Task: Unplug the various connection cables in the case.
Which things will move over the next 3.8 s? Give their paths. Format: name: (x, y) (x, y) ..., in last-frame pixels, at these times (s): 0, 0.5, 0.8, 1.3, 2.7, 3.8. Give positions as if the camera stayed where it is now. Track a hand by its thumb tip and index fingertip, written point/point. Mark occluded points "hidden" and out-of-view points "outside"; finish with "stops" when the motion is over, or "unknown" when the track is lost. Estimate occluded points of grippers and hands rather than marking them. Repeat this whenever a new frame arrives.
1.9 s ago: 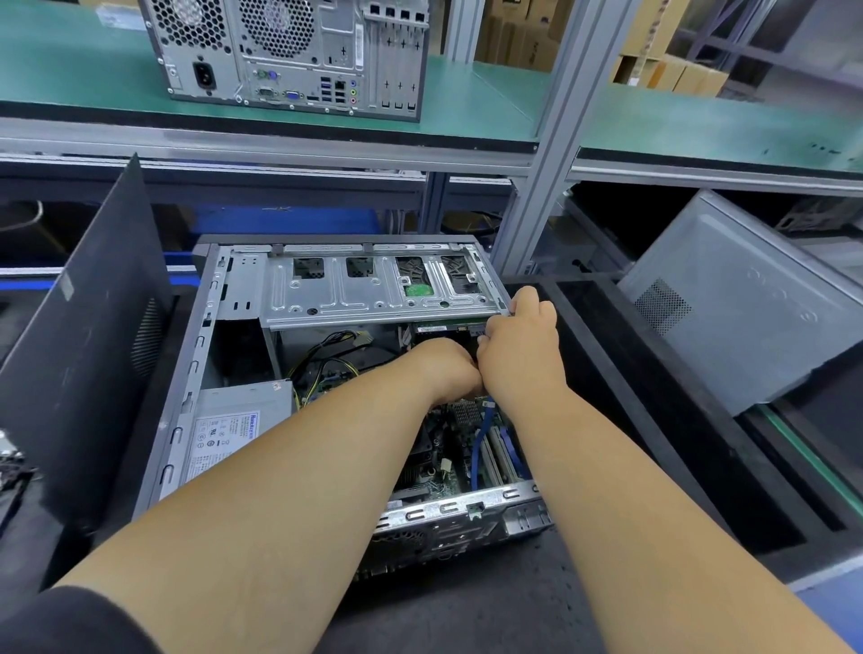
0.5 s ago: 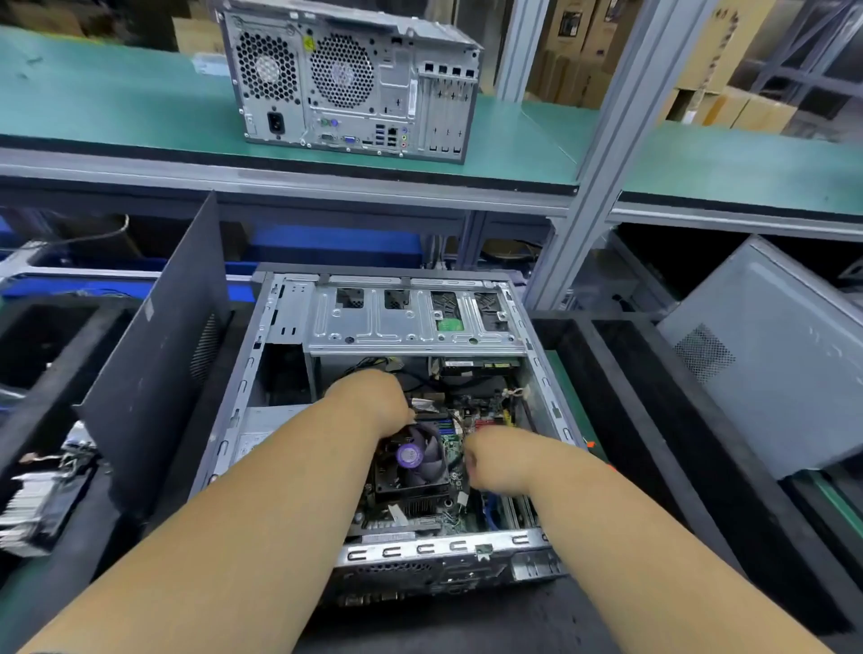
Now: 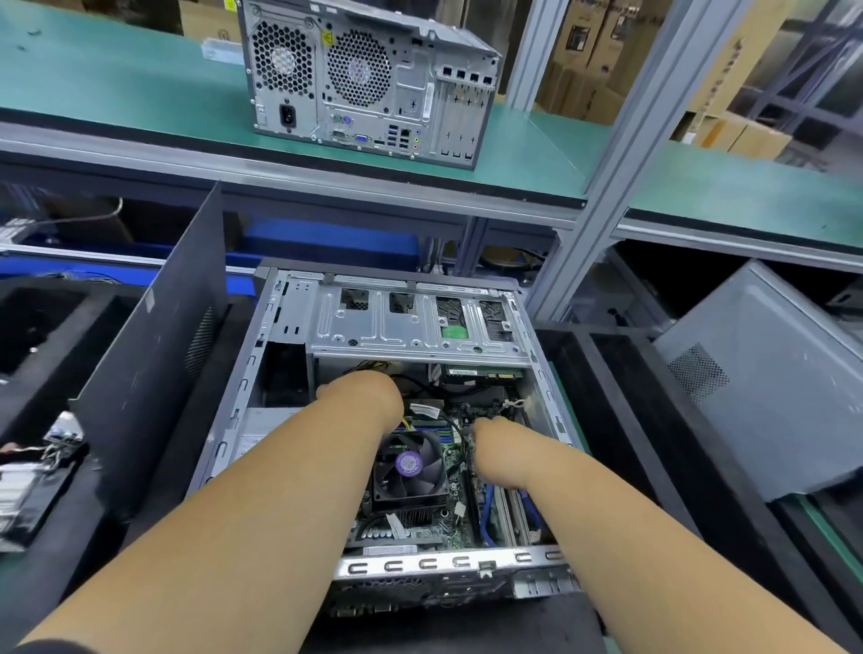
black SATA cable with white label: (425, 410) (426, 407) (445, 396) (434, 398) (530, 389) (603, 414)

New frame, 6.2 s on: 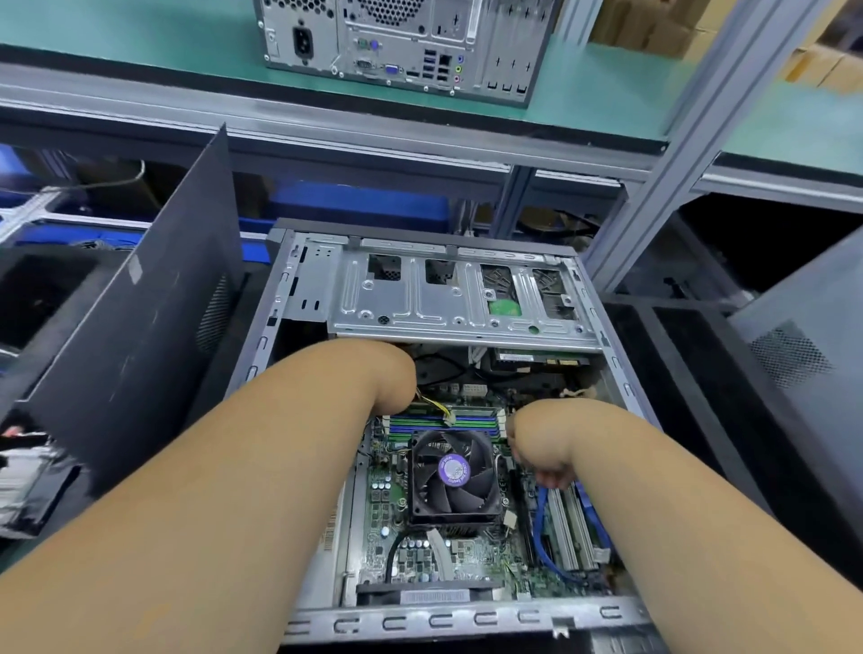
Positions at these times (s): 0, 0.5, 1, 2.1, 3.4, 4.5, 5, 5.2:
blue SATA cable: (539, 526) (541, 545) (551, 556) (546, 505) (514, 386) (613, 329) (805, 337) (779, 359)

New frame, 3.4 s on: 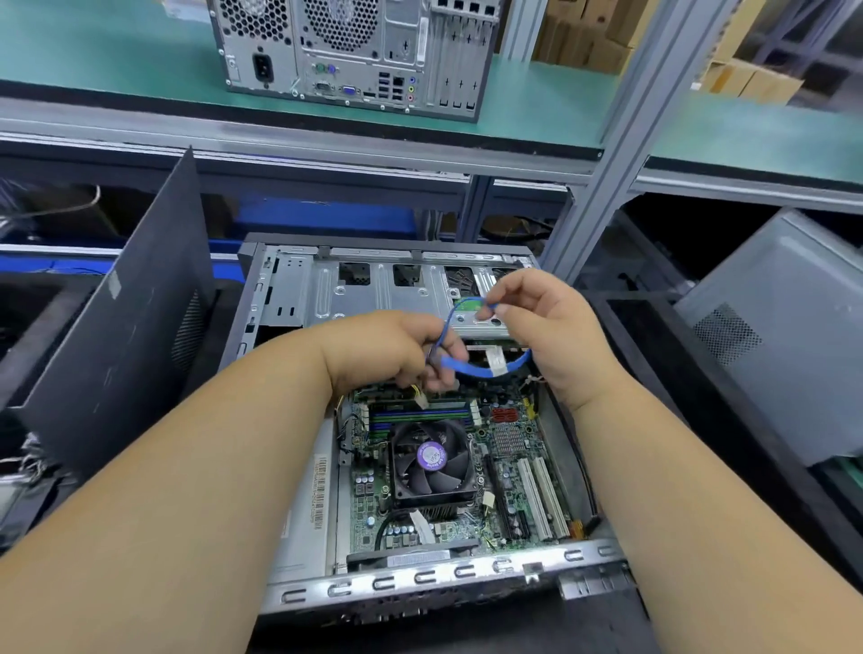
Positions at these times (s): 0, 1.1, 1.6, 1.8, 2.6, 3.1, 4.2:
blue SATA cable: (479, 369) (555, 312) (707, 309) (695, 331) (688, 407) (688, 407) hidden
left hand: (405, 384)/(459, 367) (447, 304)/(467, 339) (442, 392)/(441, 386) (471, 388)/(469, 384) (474, 422)/(474, 420) (462, 425)/(457, 422) (414, 395)/(410, 393)
right hand: (498, 313)/(491, 302) (554, 324)/(558, 326) (698, 314)/(699, 328) (687, 336)/(691, 352) (552, 327)/(545, 300) (513, 435)/(499, 436) (498, 424)/(492, 429)

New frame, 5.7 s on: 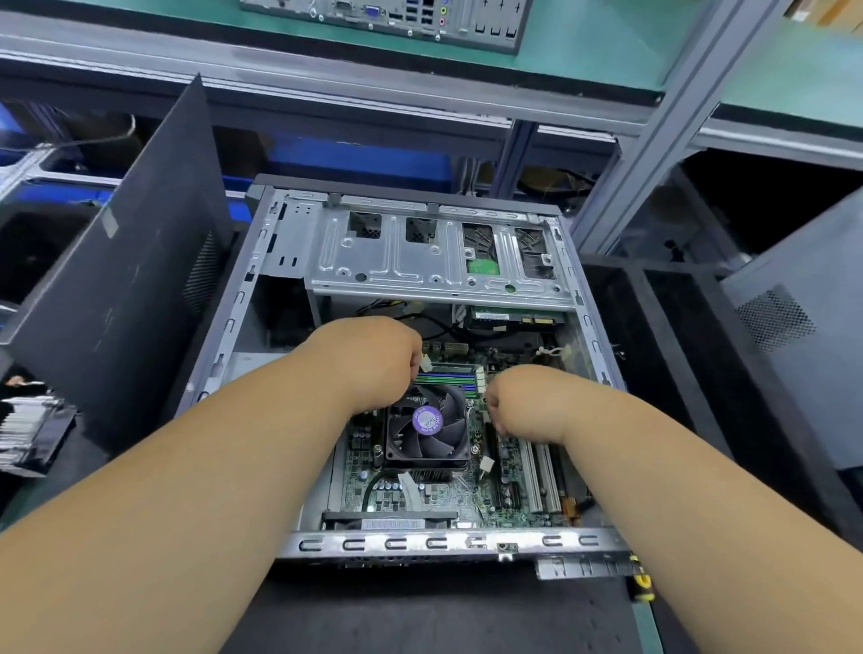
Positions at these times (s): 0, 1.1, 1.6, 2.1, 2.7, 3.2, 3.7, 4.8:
black cable with orange connector: (583, 502) (575, 500) (573, 501) (570, 502) (540, 498) (551, 470) (553, 443) (553, 443)
yellow and black power cable with white connector: (422, 359) (404, 367) (407, 365) (410, 364) (410, 360) (413, 361) (440, 338) (440, 338)
right hand: (514, 410)/(516, 425) (558, 483)/(560, 467) unknown

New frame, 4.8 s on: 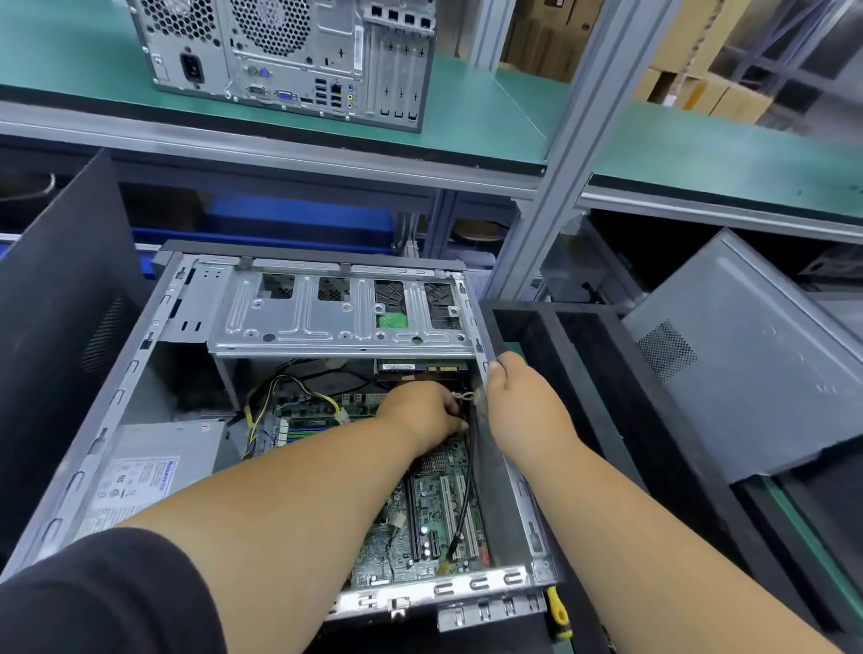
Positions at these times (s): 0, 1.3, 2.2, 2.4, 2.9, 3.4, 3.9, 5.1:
black cable with yellow connector: (462, 418) (447, 405) (449, 417) (449, 417) (454, 412) stops
left hand: (468, 421)/(456, 414) (441, 407)/(424, 415) unknown
right hand: (496, 363)/(491, 374) (497, 359)/(495, 380) (498, 362)/(494, 385) (500, 361)/(494, 386) (499, 360)/(500, 392) (498, 358)/(495, 385) stops

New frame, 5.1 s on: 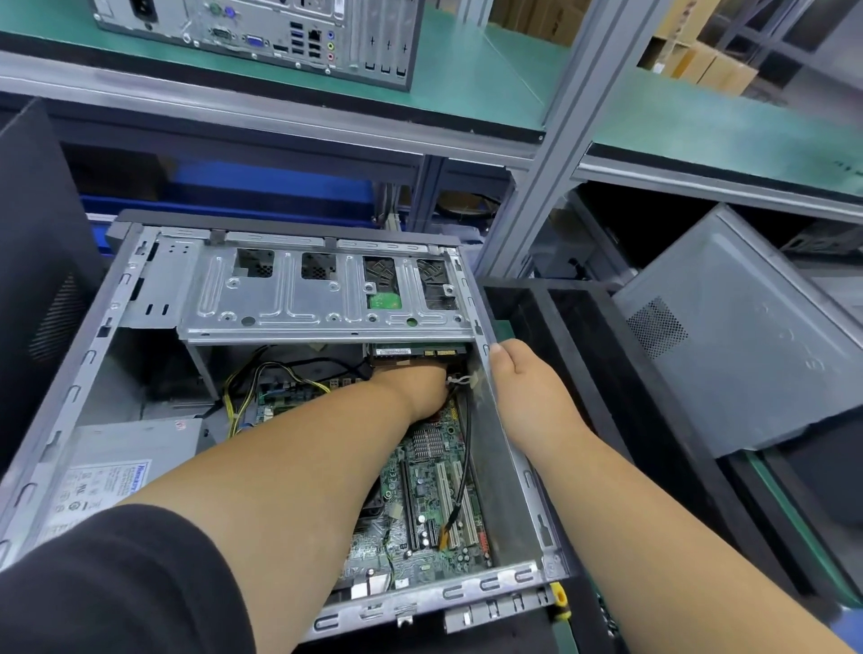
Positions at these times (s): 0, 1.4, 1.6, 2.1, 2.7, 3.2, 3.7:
black cable with yellow connector: (452, 402) (431, 402) (414, 417) hidden hidden hidden hidden
yellow and black power cable with white connector: (313, 384) hidden hidden (323, 401) (314, 405) (307, 410) (233, 427)
left hand: (436, 384)/(428, 397) (423, 426)/(426, 363) (370, 426)/(371, 396) (277, 392)/(294, 387) (272, 404)/(276, 407) (264, 398)/(259, 413) (238, 387)/(218, 409)
right hand: (499, 342)/(491, 365) (499, 340)/(493, 362) (499, 341)/(498, 355) (406, 415)/(384, 402) (419, 407)/(403, 387) (422, 423)/(408, 383) (346, 412)/(326, 387)

